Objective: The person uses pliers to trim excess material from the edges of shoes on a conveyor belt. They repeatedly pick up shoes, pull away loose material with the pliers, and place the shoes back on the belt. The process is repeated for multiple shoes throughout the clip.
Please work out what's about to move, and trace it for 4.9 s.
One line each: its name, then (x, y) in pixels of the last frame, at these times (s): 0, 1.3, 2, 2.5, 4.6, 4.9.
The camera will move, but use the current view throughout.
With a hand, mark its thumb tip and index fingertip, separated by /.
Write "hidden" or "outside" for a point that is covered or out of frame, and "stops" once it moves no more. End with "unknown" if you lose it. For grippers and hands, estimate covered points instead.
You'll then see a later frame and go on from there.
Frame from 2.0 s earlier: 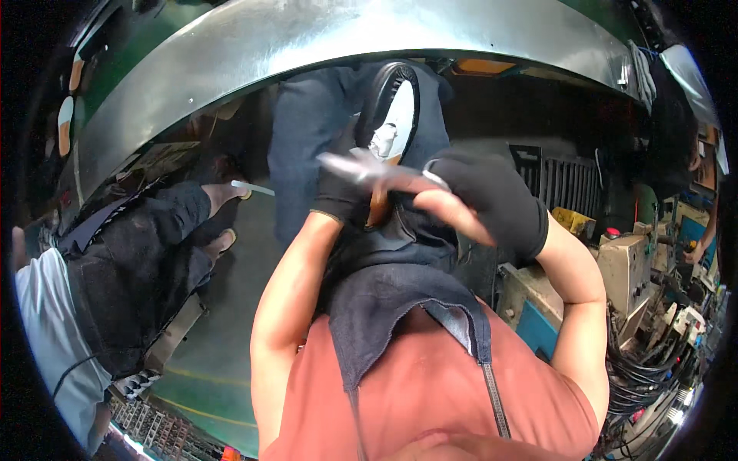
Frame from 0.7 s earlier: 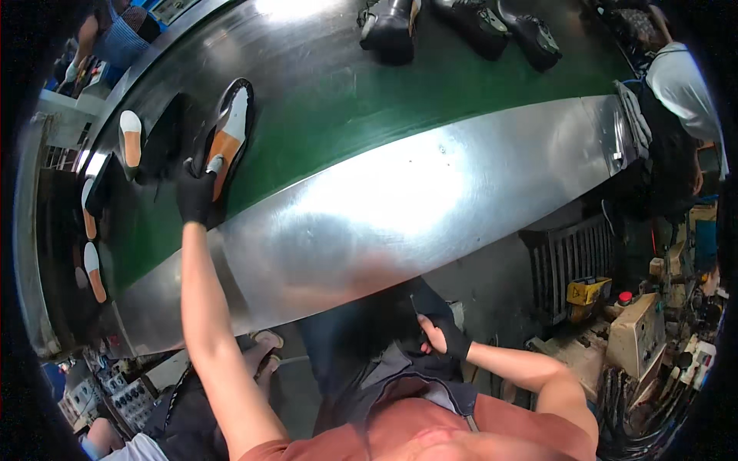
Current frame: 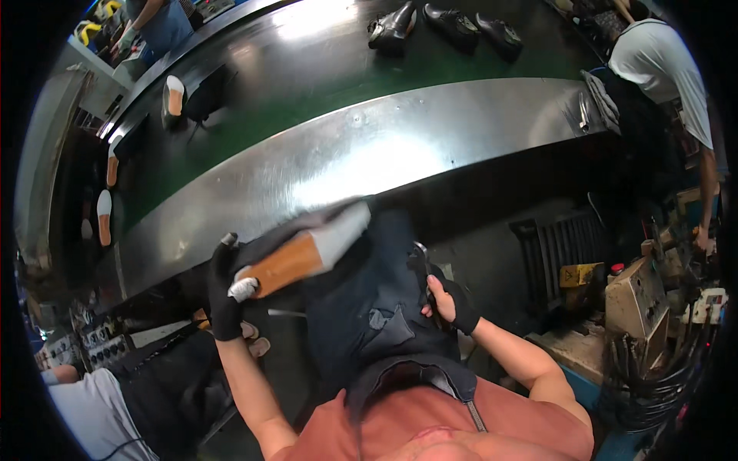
metal lasting pliers: (424, 271) (379, 327) (391, 333) (401, 337) (382, 310) (408, 312)
black leather shoe: (302, 251) (354, 293) (394, 321) (376, 306) (374, 261) (379, 286)
left hand: (253, 276)/(231, 239) (303, 278)/(332, 258) (352, 293)/(366, 278) (328, 278)/(351, 275) (395, 311)/(370, 291) (374, 336)/(349, 307)
right hand: (431, 276)/(416, 289) (386, 339)/(383, 334) (413, 360)/(399, 341) (388, 353)/(382, 331) (394, 320)/(409, 315) (420, 324)/(429, 323)

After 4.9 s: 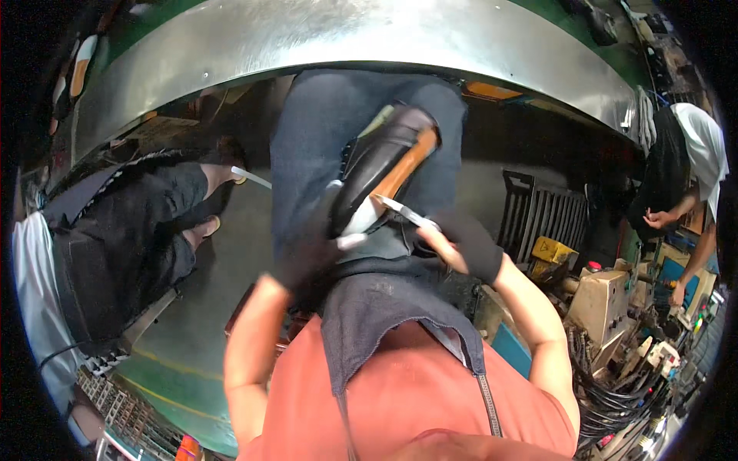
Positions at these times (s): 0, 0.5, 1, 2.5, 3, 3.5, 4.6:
metal lasting pliers: (409, 214) (434, 208) (406, 203) (371, 234) (394, 186) (419, 203) (400, 161)
black leather shoe: (384, 171) (390, 171) (390, 153) (388, 153) (396, 158) (391, 72) outside
left hand: (359, 233)/(337, 188) (364, 198)/(361, 173) (370, 192)/(359, 168) (377, 142)/(386, 133) (400, 192)/(383, 131) (412, 51)/(396, 22) outside
right hand: (423, 234)/(430, 236) (448, 231)/(437, 241) (424, 217)/(437, 209) (403, 245)/(412, 228) (429, 217)/(440, 208) (423, 218)/(411, 235) (409, 169)/(394, 180)

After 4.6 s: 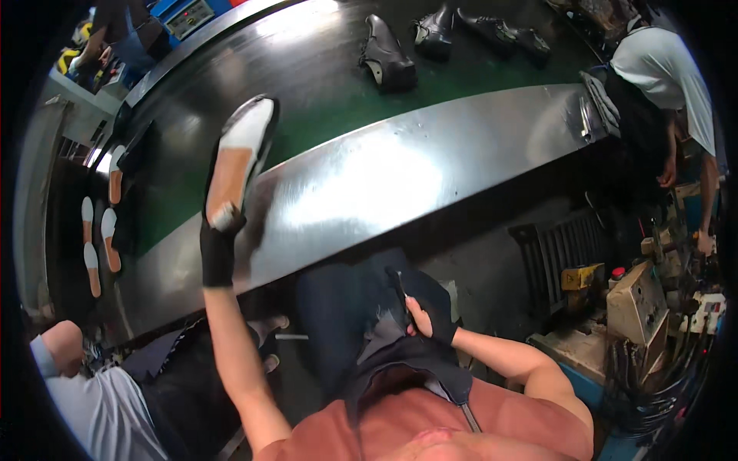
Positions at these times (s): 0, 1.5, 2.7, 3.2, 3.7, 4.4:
metal lasting pliers: (401, 294) (386, 339) hidden (394, 315) (407, 311) (402, 345)
black leather shoe: (239, 161) (345, 360) (387, 367) (365, 334) (384, 324) (372, 324)
left hand: (228, 215)/(225, 200) (318, 307)/(356, 294) (347, 371)/(358, 336) (374, 317)/(343, 302) (382, 346)/(370, 321) (394, 329)/(352, 303)
right hand: (410, 300)/(403, 309) (400, 333)/(372, 362) (432, 400)/(417, 385) (398, 326)/(395, 340) (426, 321)/(440, 316) (410, 354)/(415, 341)

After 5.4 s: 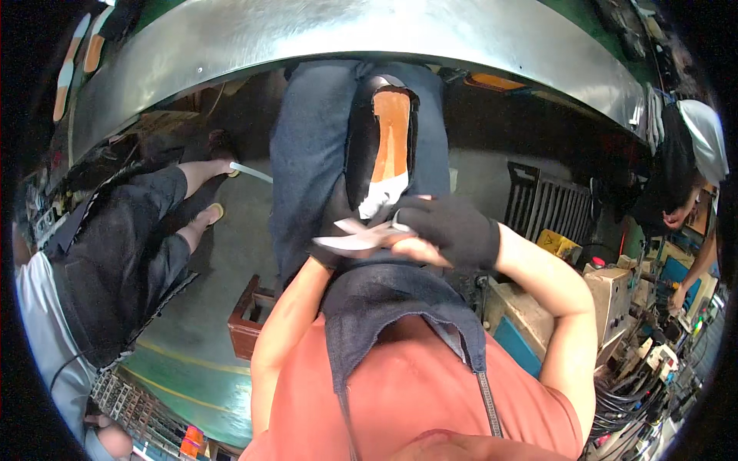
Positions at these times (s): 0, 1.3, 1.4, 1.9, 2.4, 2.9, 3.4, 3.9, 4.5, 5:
metal lasting pliers: (367, 239) (403, 200) (395, 195) (351, 272) (404, 161) (398, 158) (401, 184) (428, 148) (417, 112) (405, 124)
black leather shoe: (384, 150) (404, 144) (394, 142) (361, 127) (369, 129) (371, 136) (363, 137) outside outside outside
left hand: (375, 203)/(359, 180) (385, 201)/(365, 155) (376, 191)/(366, 159) (356, 156)/(358, 140) (360, 133)/(380, 134) (392, 174)/(387, 159) (382, 193)/(364, 141) outside (325, 174)/(328, 188) (316, 177)/(312, 199)
right hand: (401, 244)/(404, 230) (424, 213)/(439, 209) (410, 209)/(428, 203) (387, 253)/(397, 242) (417, 177)/(429, 171) (413, 188)/(425, 173) (422, 204)/(434, 199) (430, 151)/(414, 169) (421, 119)/(421, 106) (408, 137)/(410, 135)

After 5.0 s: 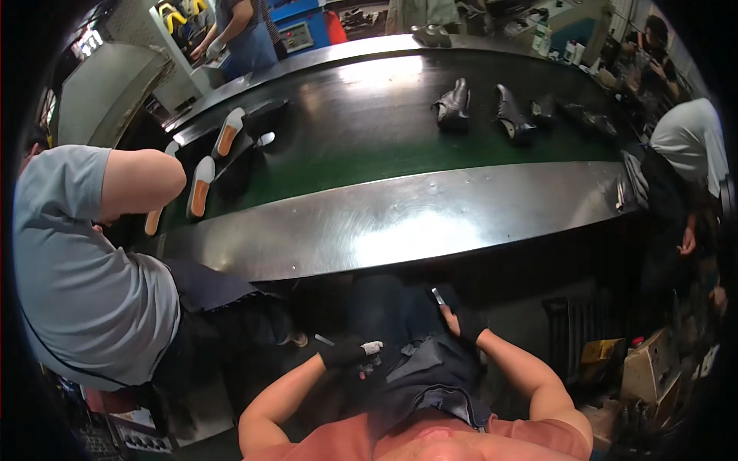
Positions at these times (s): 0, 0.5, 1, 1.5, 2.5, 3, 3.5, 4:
left hand: (377, 346)/(375, 362) (381, 343)/(386, 344) (379, 333)/(376, 351) (384, 336)/(385, 349) (387, 337)/(389, 346) (386, 333)/(390, 341) (388, 332)/(392, 336) (395, 332)/(399, 335)
right hand: (443, 310)/(446, 308) (446, 301)/(445, 292) (440, 294)/(440, 296) (412, 268)/(413, 269) (402, 269)/(403, 269) (403, 269)/(403, 268) (405, 269)/(405, 268) (418, 275)/(416, 273)

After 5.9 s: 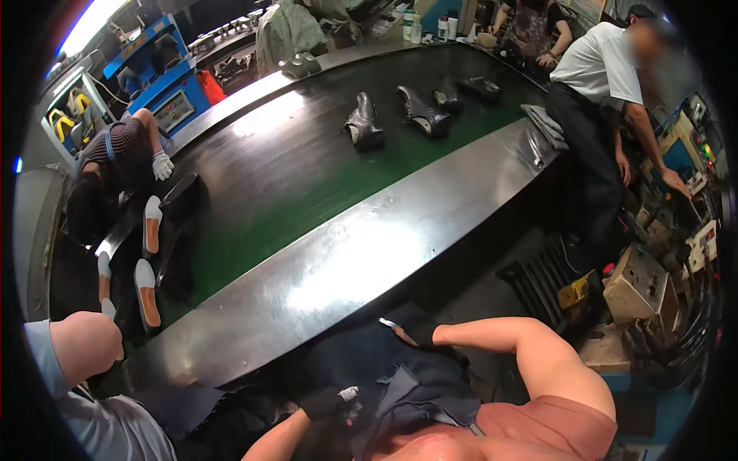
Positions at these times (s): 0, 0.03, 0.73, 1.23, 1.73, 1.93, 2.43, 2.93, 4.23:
right hand: (392, 328)/(390, 324) (393, 329)/(391, 325) (390, 328)/(395, 332) (395, 328)/(405, 332) stops

